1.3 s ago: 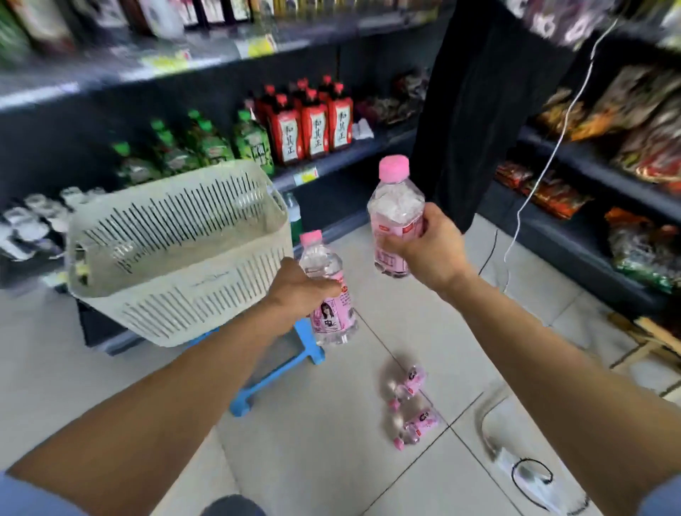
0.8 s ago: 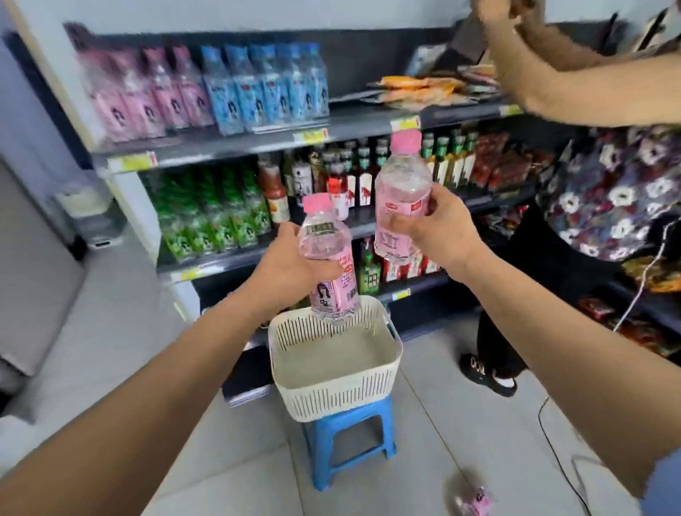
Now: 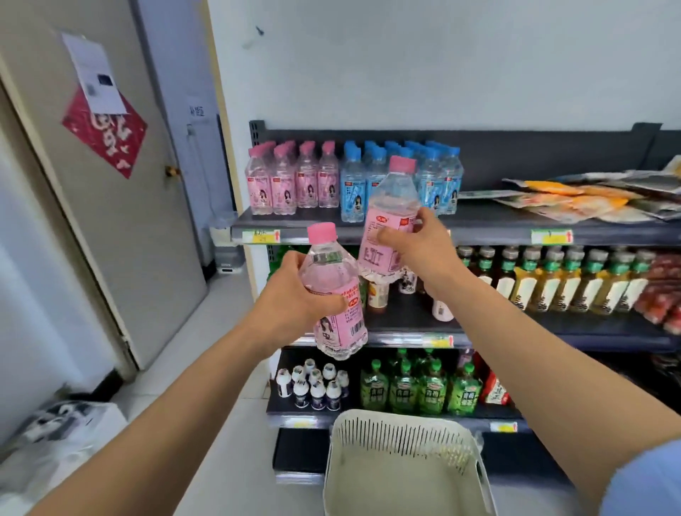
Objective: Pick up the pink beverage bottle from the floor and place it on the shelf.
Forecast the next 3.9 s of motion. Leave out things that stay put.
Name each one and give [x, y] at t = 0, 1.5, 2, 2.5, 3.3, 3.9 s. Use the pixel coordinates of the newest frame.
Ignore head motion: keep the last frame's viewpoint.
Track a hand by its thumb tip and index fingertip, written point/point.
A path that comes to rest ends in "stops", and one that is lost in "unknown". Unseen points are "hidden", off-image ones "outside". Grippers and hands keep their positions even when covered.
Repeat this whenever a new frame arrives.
pink beverage bottle: [388, 221] [308, 177] stops
pink beverage bottle: [334, 293] [281, 236] [267, 239] [269, 239] [299, 230] [311, 170]
left hand: [349, 303]/[321, 268] [288, 235]/[273, 217] [273, 238]/[260, 218] [275, 238]/[262, 220] [311, 225]/[291, 200] [289, 212]/[284, 204]
right hand: [374, 232]/[393, 213] [297, 185]/[316, 168] [293, 190]/[313, 176] [306, 196]/[320, 181] [272, 190]/[300, 196] [303, 139]/[314, 140]

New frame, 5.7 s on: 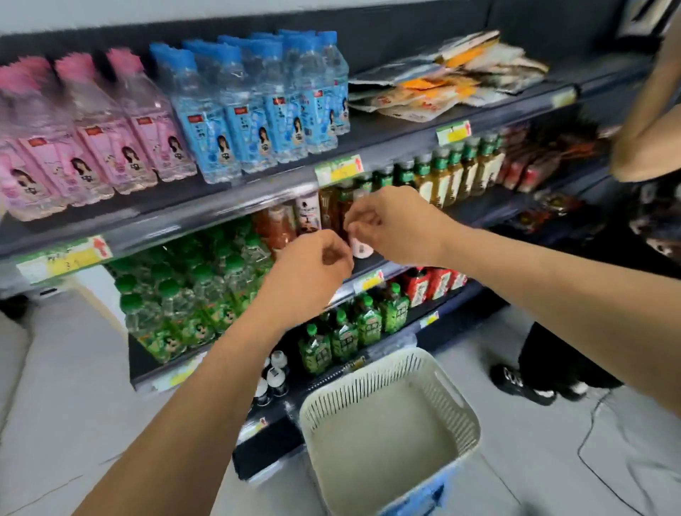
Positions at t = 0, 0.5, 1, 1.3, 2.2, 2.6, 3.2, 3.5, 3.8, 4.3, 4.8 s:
pink beverage bottle: hidden outside outside outside outside outside outside outside outside outside [677, 479]
left hand: [349, 259]/[358, 262] outside outside outside outside outside outside outside outside outside outside
right hand: [352, 220]/[348, 228] outside outside outside outside outside outside outside outside outside outside

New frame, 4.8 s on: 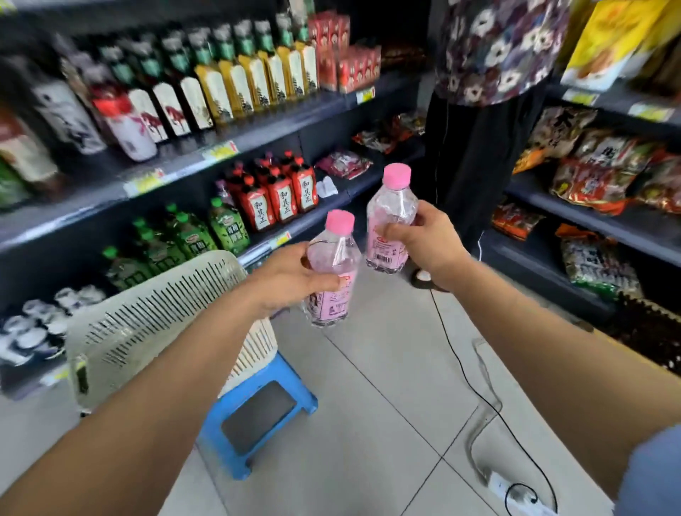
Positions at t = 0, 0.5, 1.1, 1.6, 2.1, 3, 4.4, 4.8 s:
pink beverage bottle: [390, 220] outside outside outside outside outside outside outside
pink beverage bottle: [332, 270] outside hidden hidden outside outside outside outside
left hand: [343, 285]/[341, 262] outside unknown
right hand: [381, 229]/[387, 210] outside unknown

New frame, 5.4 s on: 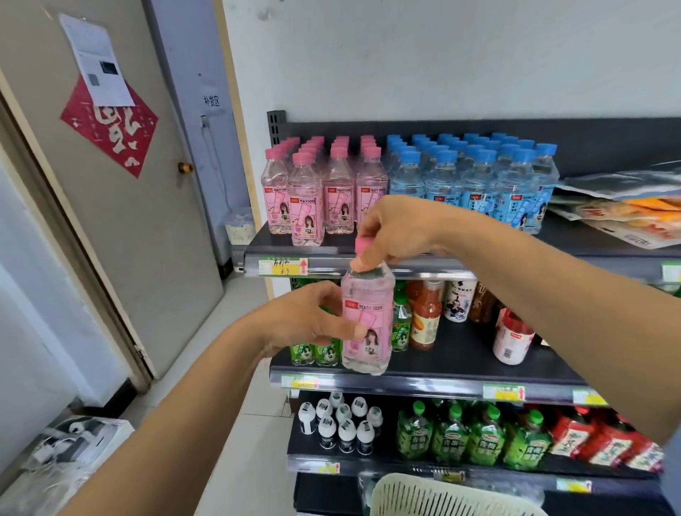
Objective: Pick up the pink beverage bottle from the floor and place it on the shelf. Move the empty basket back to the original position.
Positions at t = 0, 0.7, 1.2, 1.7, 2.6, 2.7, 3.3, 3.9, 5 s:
pink beverage bottle: [367, 309] [362, 224] [344, 195] stops
left hand: [370, 334]/[362, 307] [383, 263]/[363, 229] [326, 280]/[329, 271] [319, 273]/[324, 266] [320, 277]/[325, 269] [312, 266]/[315, 258] [301, 224]/[308, 216] [407, 213]/[404, 200] [460, 361]/[466, 359]
right hand: [347, 265]/[363, 261] [350, 240]/[354, 215] [325, 204]/[357, 175] [330, 208]/[361, 182] [356, 201]/[356, 193] [363, 191]/[358, 188] [353, 217]/[356, 212] [458, 182]/[452, 171] [516, 341]/[503, 334]

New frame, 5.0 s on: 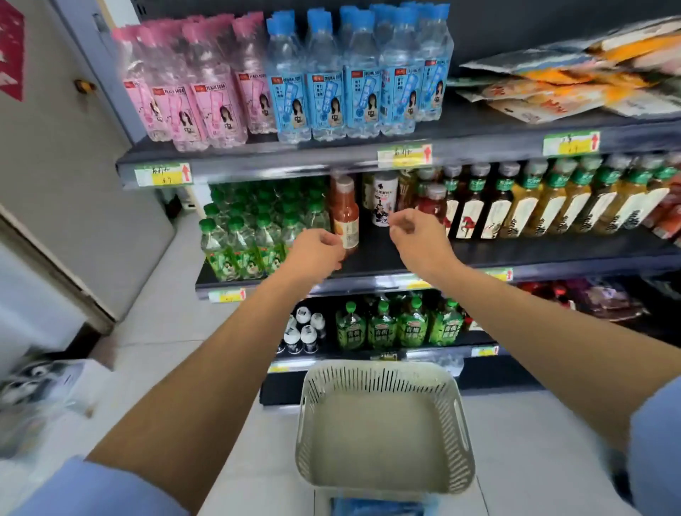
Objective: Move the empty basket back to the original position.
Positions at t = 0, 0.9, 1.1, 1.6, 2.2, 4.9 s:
cream slotted plastic basket: [383, 431] [384, 453] [386, 453] [381, 462] outside hidden
left hand: [339, 250]/[346, 247] [324, 471]/[297, 456] [320, 473]/[291, 462] [297, 478]/[272, 459] outside unknown
right hand: [394, 225]/[386, 221] [455, 461]/[467, 433] [467, 467]/[472, 454] [473, 445]/[469, 441] [389, 477]/[380, 467] unknown

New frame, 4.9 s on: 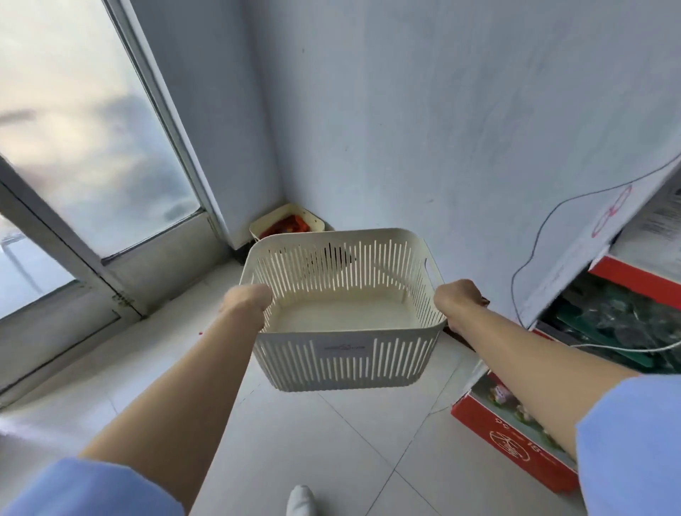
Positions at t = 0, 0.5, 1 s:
cream slotted plastic basket: [344, 309] [353, 249] [372, 259]
left hand: [262, 301]/[258, 303] [307, 229]/[298, 229] [343, 253]/[337, 247]
right hand: [445, 294]/[442, 298] [412, 272]/[414, 271] [405, 285]/[408, 286]

